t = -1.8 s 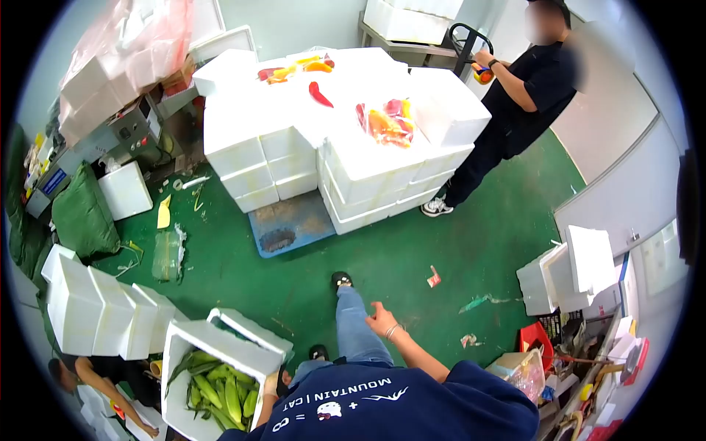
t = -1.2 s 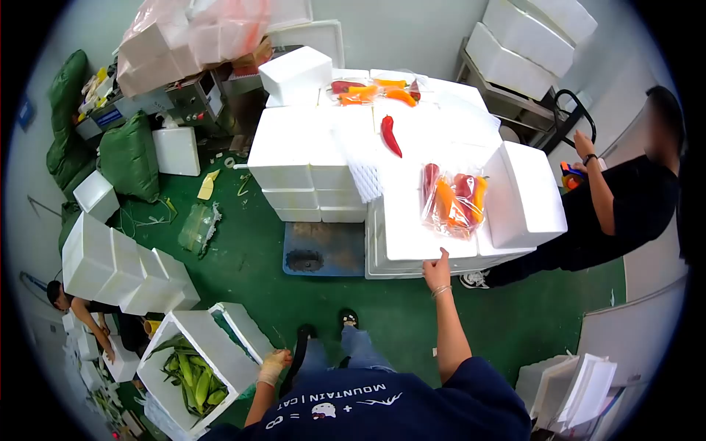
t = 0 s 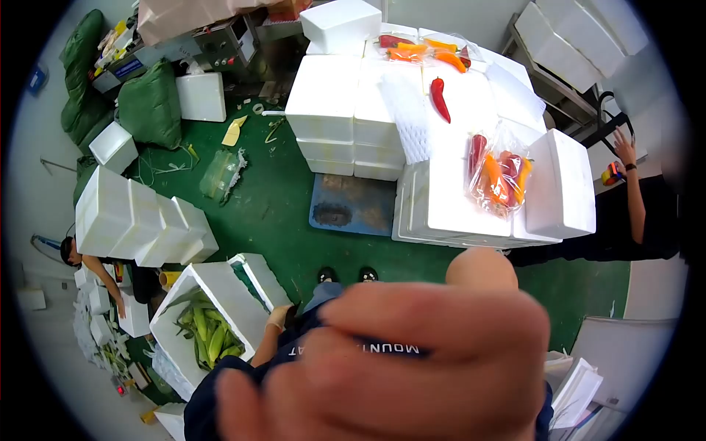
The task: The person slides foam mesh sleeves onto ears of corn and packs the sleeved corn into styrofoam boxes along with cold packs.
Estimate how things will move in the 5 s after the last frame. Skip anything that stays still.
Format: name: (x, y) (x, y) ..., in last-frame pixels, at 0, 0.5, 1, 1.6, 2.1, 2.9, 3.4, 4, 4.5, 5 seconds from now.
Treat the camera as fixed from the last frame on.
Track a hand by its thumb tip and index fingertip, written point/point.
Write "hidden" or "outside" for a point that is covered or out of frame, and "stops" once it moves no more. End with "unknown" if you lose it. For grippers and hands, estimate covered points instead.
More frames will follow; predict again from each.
left hand: (294, 305)/(296, 310) (295, 279)/(298, 283) (300, 288)/(300, 291) (300, 282)/(302, 286) (299, 289)/(299, 291) (301, 282)/(304, 288) (299, 301)/(299, 305) (291, 297)/(295, 300) stops
right hand: (327, 397)/(318, 398) (436, 242)/(452, 225) (428, 247)/(443, 229) (449, 242)/(469, 223) (464, 133)/(489, 110) (485, 207)/(509, 193) (434, 202)/(454, 181) (381, 187)/(397, 160) (372, 183)/(387, 156) (376, 155)/(391, 128)

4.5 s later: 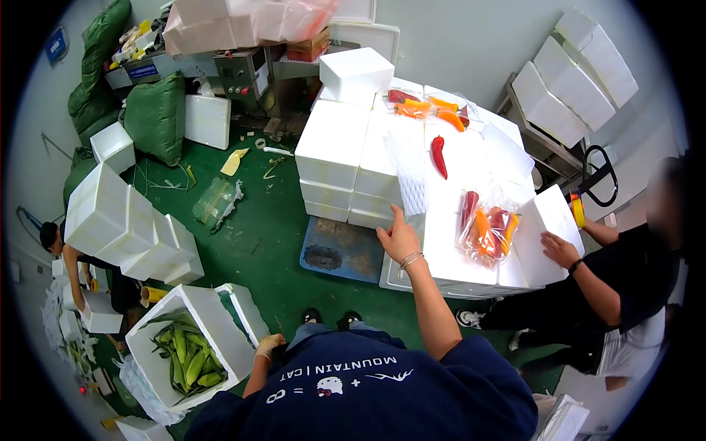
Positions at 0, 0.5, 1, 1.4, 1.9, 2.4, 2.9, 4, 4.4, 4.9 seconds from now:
left hand: (282, 337)/(284, 341) (282, 334)/(285, 338) (278, 344)/(280, 348) (274, 364)/(272, 364) (270, 371)/(274, 375) (300, 415)/(303, 414) outside outside outside outside
right hand: (380, 230)/(395, 206) (386, 205)/(401, 181) (317, 219)/(325, 207) (349, 312)/(357, 308) (331, 304)/(336, 306) (404, 353)/(407, 350) (418, 411)/(410, 409) outside outside outside

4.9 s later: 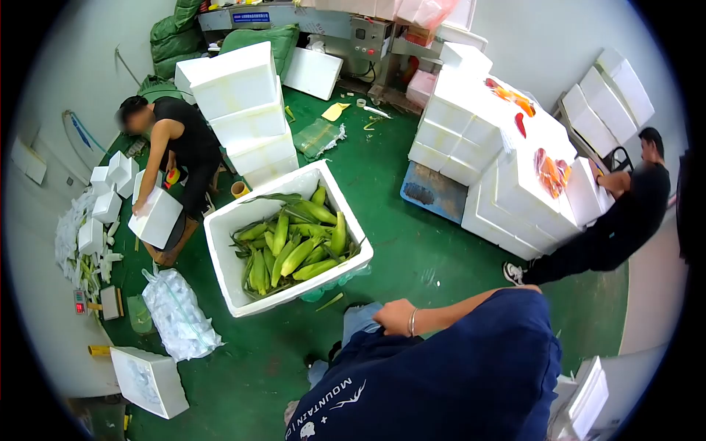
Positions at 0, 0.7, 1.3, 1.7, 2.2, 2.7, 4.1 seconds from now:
left hand: (293, 401)/(299, 401) (275, 410)/(278, 411) (270, 413)/(272, 413) (272, 410)/(276, 412) (276, 418)/(276, 421) (288, 427)/(287, 426) (144, 382)/(145, 385)
right hand: (385, 332)/(382, 326) (341, 421)/(347, 413) (334, 432)/(338, 423) (332, 428)/(330, 419) (313, 428)/(314, 420) outside (157, 372)/(161, 369)

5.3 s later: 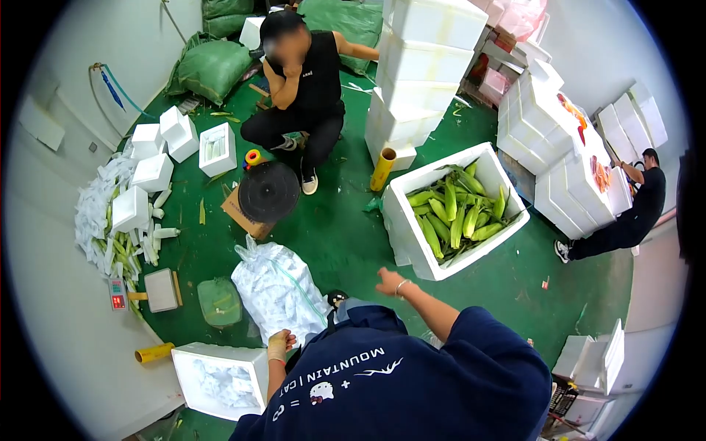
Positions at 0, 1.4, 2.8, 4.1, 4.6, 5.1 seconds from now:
small white styrofoam box: (130, 209) (130, 209) (130, 209) (130, 209) (128, 219) (145, 275)
low green wrapped stool: (219, 302) (219, 302) (219, 302) (207, 285) (206, 291) (206, 291)
left hand: (287, 331)/(291, 332) (286, 344)/(293, 347) (205, 361)/(205, 362) (197, 302)/(201, 303) (176, 282)/(175, 285) (155, 282)/(144, 281)
right hand: (377, 284)/(381, 271) (388, 196)/(394, 182) (285, 293)/(292, 290) (200, 251)/(202, 248) (134, 228)/(131, 223) (145, 277)/(144, 278)

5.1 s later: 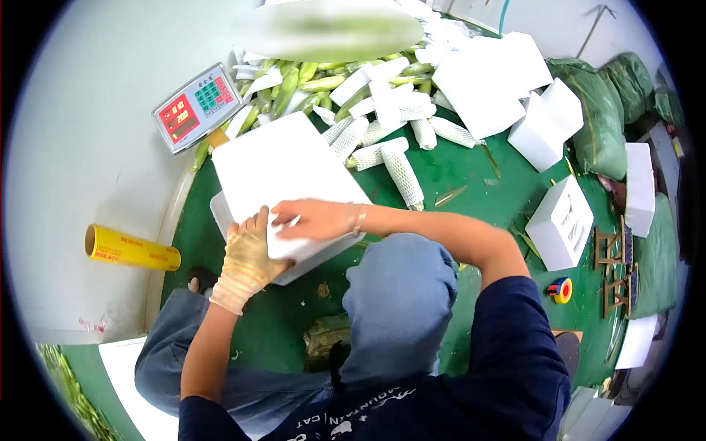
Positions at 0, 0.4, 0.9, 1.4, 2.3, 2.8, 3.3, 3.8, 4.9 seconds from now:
small white styrofoam box: (289, 182) (267, 203) stops
corn ear in foam mesh sleeve: (403, 176) (399, 174) (412, 181) (416, 182) (455, 199) stops
corn ear in foam mesh sleeve: (378, 153) (378, 153) (378, 153) (401, 176) stops
corn ear in foam mesh sleeve: (347, 141) (347, 141) (355, 144) (392, 158) (384, 162) stops
corn ear in foam mesh sleeve: (413, 111) (413, 111) (413, 111) (413, 111) (402, 104) (429, 105) (374, 101) (355, 94) (222, 191)
corn ear in foam mesh sleeve: hidden (411, 99) (411, 99) (411, 99) (461, 149) (439, 131) (423, 158) (404, 123) (253, 176)
corn ear in foam mesh sleeve: (378, 130) (378, 130) (378, 130) (378, 130) (378, 130) (378, 130) (378, 130) hidden (230, 195)
empty white foam mesh sleeve: (385, 105) (385, 105) (385, 105) (420, 143) (487, 194) stops
empty white foam mesh sleeve: hidden hidden hidden hidden hidden hidden (385, 129) (377, 133) (463, 150)
left hand: (291, 263)/(268, 216) (278, 253)/(271, 231) (362, 153)/(346, 141) (400, 160)/(395, 164) (407, 106)/(395, 95) (430, 95)/(431, 100) (380, 111)/(364, 97) (366, 96)/(354, 96) (215, 178)/(224, 179)
right hand: (289, 230)/(281, 215) (403, 186)/(420, 166) (411, 174)/(409, 177) (415, 174)/(414, 178) (458, 159)/(465, 154) (438, 129)/(434, 131) (423, 162)/(432, 151) (408, 130)/(414, 117) (239, 164)/(245, 176)

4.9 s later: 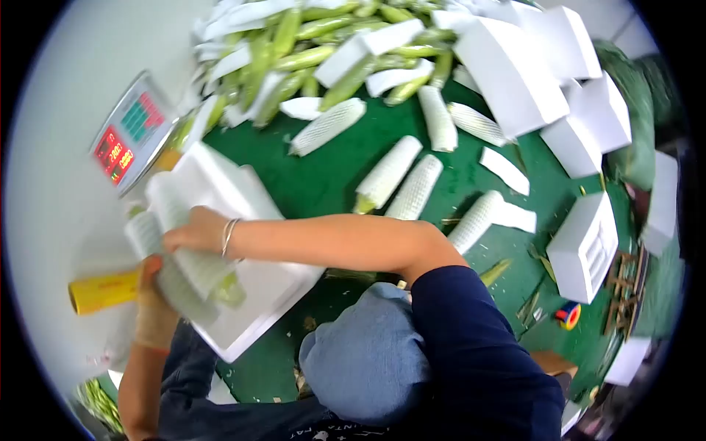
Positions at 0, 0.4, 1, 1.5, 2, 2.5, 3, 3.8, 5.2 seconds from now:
corn ear in foam mesh sleeve: (165, 265) (204, 251) hidden hidden hidden hidden hidden hidden hidden
corn ear in foam mesh sleeve: (196, 240) (225, 229) hidden hidden hidden hidden hidden hidden hidden
corn ear in foam mesh sleeve: (328, 127) (328, 127) (356, 111) (422, 109) (167, 260) (189, 247) (184, 256) stops
corn ear in foam mesh sleeve: (437, 118) (437, 118) (437, 118) (442, 118) (183, 247) hidden hidden (203, 238) (203, 238)
corn ear in foam mesh sleeve: (477, 123) (477, 123) (476, 119) (468, 126) (193, 227) (211, 230) stops
corn ear in foam mesh sleeve: (466, 78) (466, 78) (466, 78) (466, 78) (466, 78) (466, 78) (480, 109) (362, 178) (313, 209)
left hand: (151, 258)/(167, 244) (186, 220)/(171, 185) (365, 122)/(349, 106) (427, 104)/(428, 107) (164, 259)/(169, 242) (184, 217)/(168, 197) (144, 266)/(133, 247) (159, 337)/(150, 317) (165, 392)/(165, 392)
right hand: (168, 245)/(186, 244) (308, 182)/(299, 146) (470, 123)/(479, 117) (470, 118)/(460, 122) (180, 235)/(202, 207) (446, 101)/(449, 90) (478, 98)/(486, 92) (316, 276)/(274, 194) (570, 221)/(575, 205)

